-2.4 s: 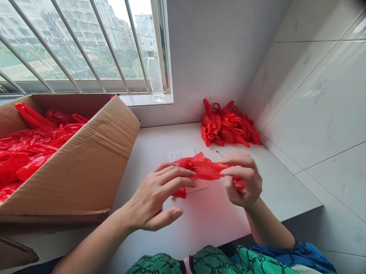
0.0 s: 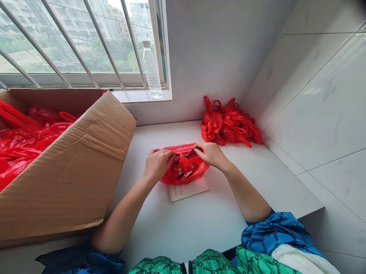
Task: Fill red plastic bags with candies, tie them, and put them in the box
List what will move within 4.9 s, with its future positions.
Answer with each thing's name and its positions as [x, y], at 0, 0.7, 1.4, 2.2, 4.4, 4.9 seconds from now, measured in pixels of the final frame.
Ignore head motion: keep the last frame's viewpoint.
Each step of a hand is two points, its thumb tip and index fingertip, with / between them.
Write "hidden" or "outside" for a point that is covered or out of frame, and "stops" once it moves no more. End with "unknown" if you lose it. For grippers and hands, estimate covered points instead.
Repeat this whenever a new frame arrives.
left hand: [174, 155]/[175, 158] [182, 155]/[181, 160] [179, 178]/[175, 168] [191, 187]/[186, 176] unknown
right hand: [196, 150]/[194, 152] [192, 149]/[190, 151] [198, 161]/[195, 159] [201, 167]/[197, 163] [202, 153]/[198, 154] [195, 157]/[191, 157]

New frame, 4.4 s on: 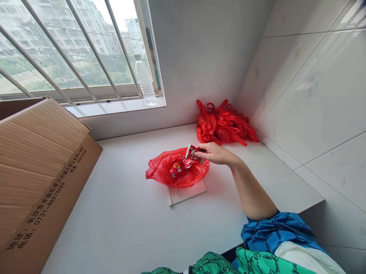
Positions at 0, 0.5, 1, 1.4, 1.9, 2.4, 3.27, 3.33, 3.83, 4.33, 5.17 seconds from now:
red and white wrapped candy: hidden hidden hidden hidden hidden hidden [163, 166] [165, 166] [171, 175] [171, 176] hidden
right hand: [195, 155]/[192, 156] [189, 160]/[187, 160] [194, 157]/[194, 159] [199, 177]/[202, 170] [202, 177]/[200, 171] [189, 157]/[186, 156] [169, 176]/[169, 174] [172, 168]/[172, 168] [173, 165]/[176, 171] [175, 166]/[179, 173] [198, 149]/[199, 154]

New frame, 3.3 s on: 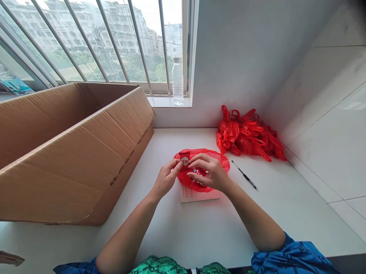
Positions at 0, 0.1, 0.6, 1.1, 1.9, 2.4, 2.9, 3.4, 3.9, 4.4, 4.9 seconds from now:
red plastic bag of candies: [200, 170] [201, 171] [201, 169] [201, 169] [199, 166] [178, 172] [173, 179] [172, 181] [160, 180] [149, 181] [148, 180]
black and clear pen: [245, 175] [245, 175] [245, 175] [245, 175] [245, 172] [245, 171] [241, 168] [230, 160] [229, 162] [220, 165] [208, 177]
red and white wrapped candy: [185, 160] [186, 160] [191, 170] [190, 171] hidden hidden hidden hidden hidden hidden hidden
left hand: [184, 163]/[188, 167] [184, 164]/[188, 169] [187, 167]/[183, 177] [186, 166]/[182, 177] [180, 163]/[180, 165] [144, 156]/[130, 144] [138, 161]/[144, 157] [182, 187]/[190, 183] [164, 181]/[164, 186] [166, 184]/[177, 170] [198, 192]/[193, 193]
right hand: [190, 170]/[190, 169] [194, 164]/[193, 164] [195, 161]/[195, 168] [196, 163]/[198, 170] [220, 151]/[220, 157] [243, 169]/[248, 171] [240, 167]/[241, 170] [229, 162]/[227, 161] [227, 160]/[227, 163] [219, 166]/[217, 166] [205, 179]/[206, 182]

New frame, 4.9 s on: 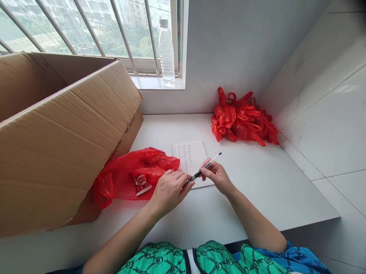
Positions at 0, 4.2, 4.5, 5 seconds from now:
red plastic bag of candies: [137, 175] [183, 239] [187, 238] [194, 220]
black and clear pen: [204, 167] [229, 165] stops
left hand: [193, 182]/[188, 184] [139, 242]/[160, 241] [190, 228]/[214, 219] [188, 223]/[196, 204]
right hand: [201, 169]/[202, 172] [227, 219]/[226, 217] [191, 226]/[174, 212] [195, 196]/[180, 191]

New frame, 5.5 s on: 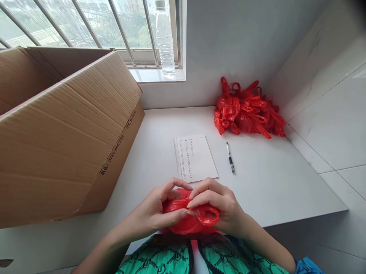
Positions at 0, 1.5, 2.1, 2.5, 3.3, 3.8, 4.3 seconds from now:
red plastic bag of candies: [190, 215] [185, 217] [184, 216] [186, 208] [188, 207] stops
left hand: [189, 212]/[192, 196] [186, 201]/[194, 198] [171, 202]/[171, 194] [140, 190]/[137, 184] [188, 215]/[192, 189] [188, 214]/[193, 189] [190, 221]/[195, 194]
right hand: [191, 214]/[190, 210] [196, 219]/[188, 209] [201, 220]/[191, 220] [230, 231]/[225, 227] [184, 221]/[187, 183] [185, 219]/[187, 184] [198, 230]/[190, 188]

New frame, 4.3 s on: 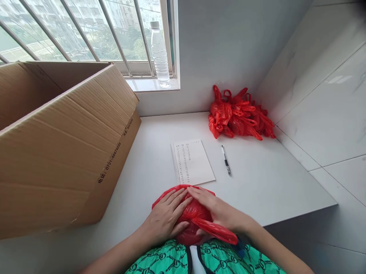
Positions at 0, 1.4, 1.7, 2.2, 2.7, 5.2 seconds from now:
black and clear pen: [226, 161] [208, 153] [203, 157] [203, 157] [207, 156] [219, 166]
left hand: [190, 226]/[194, 198] [177, 182]/[172, 194] [178, 182]/[174, 191] stops
right hand: [198, 234]/[189, 192] [202, 153]/[198, 153] [193, 158]/[195, 161] [193, 158]/[196, 162] [195, 157]/[198, 161] [218, 164]/[215, 158]

